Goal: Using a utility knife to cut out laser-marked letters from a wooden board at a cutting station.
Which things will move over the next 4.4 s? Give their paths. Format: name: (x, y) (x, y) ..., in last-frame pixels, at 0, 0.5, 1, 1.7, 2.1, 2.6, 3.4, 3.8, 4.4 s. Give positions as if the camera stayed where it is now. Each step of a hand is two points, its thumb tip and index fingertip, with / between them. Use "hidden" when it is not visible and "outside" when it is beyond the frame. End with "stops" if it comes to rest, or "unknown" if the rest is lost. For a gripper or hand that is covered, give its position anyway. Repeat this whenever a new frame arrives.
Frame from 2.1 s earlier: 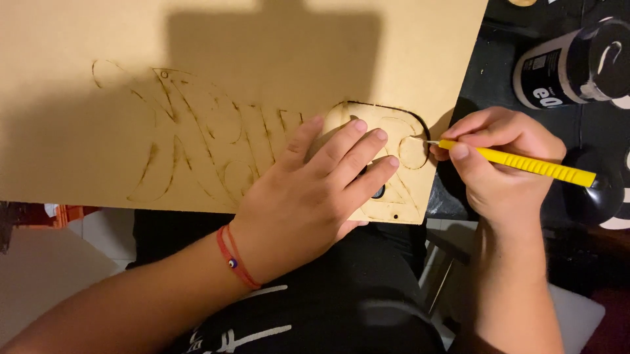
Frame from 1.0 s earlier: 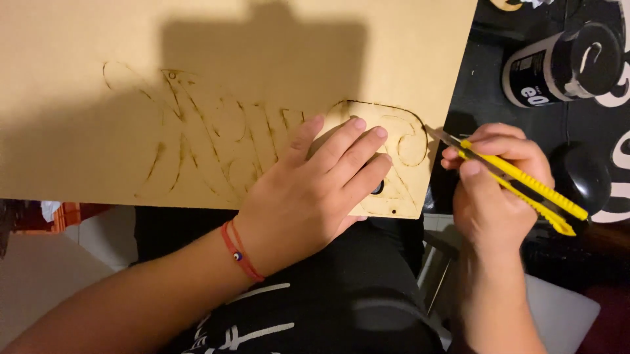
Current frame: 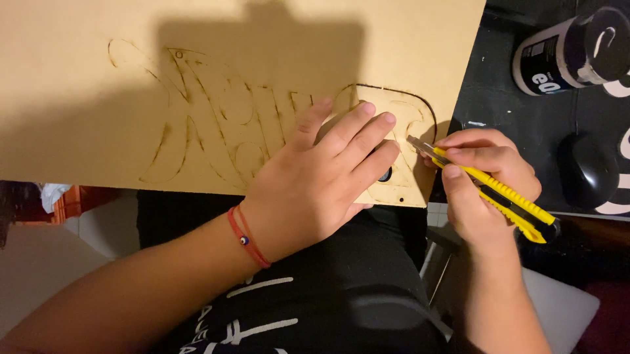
yellow utility knife: (487, 188) (481, 198) (520, 176) (524, 177) (503, 229) (502, 248) (490, 271) (497, 271) (485, 267)
left hand: (364, 204)/(392, 144) (359, 205)/(391, 144) (361, 200)/(391, 146) (363, 195)/(382, 155) (366, 188)/(381, 155) stops
right hand: (449, 162)/(452, 160) (442, 170)/(441, 175) (490, 160)/(503, 149) (491, 166)/(499, 158) (465, 207)/(468, 204) (475, 223)/(461, 214) (470, 233)/(458, 231) (472, 235)/(463, 230) (459, 235)/(452, 227)

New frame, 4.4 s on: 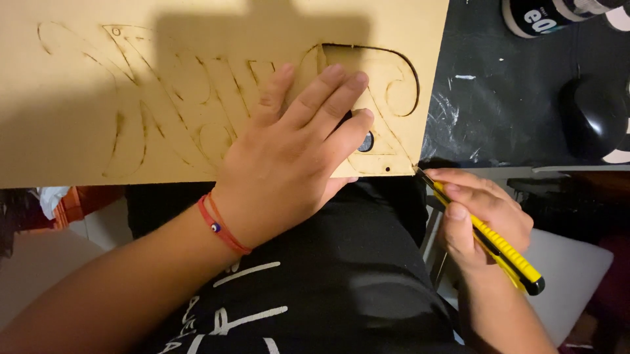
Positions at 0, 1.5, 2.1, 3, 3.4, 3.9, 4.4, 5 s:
yellow utility knife: (482, 232) (470, 248) (546, 242) (453, 191) (449, 194) (446, 202) stops
left hand: (348, 162)/(361, 121) (344, 176)/(359, 119) (337, 167)/(359, 121) (321, 183)/(360, 121) (321, 181)/(359, 121) (319, 180)/(359, 121) (318, 183)/(359, 122) (322, 170)/(357, 120)
right hand: (453, 201)/(446, 193) (436, 207)/(427, 211) (550, 257)/(503, 198) (408, 183)/(408, 173) (409, 186)/(407, 176) (406, 194)/(401, 184) (411, 200)/(406, 186) (404, 196)/(400, 184)

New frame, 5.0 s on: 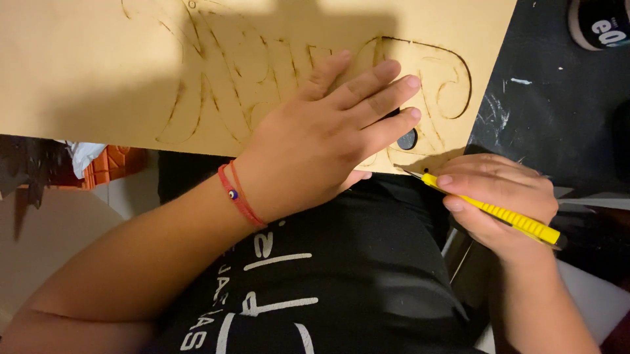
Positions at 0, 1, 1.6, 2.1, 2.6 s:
yellow utility knife: (486, 207) (566, 211) (513, 193) (520, 195) (555, 202)
left hand: (363, 161)/(409, 115) (381, 153)/(396, 153) (381, 158)/(392, 162) (377, 156)/(388, 164) (375, 162)/(391, 164)
right hand: (445, 195)/(441, 183) (534, 210)/(524, 188) (467, 196)/(464, 181) (475, 202)/(469, 185) (516, 207)/(511, 188)

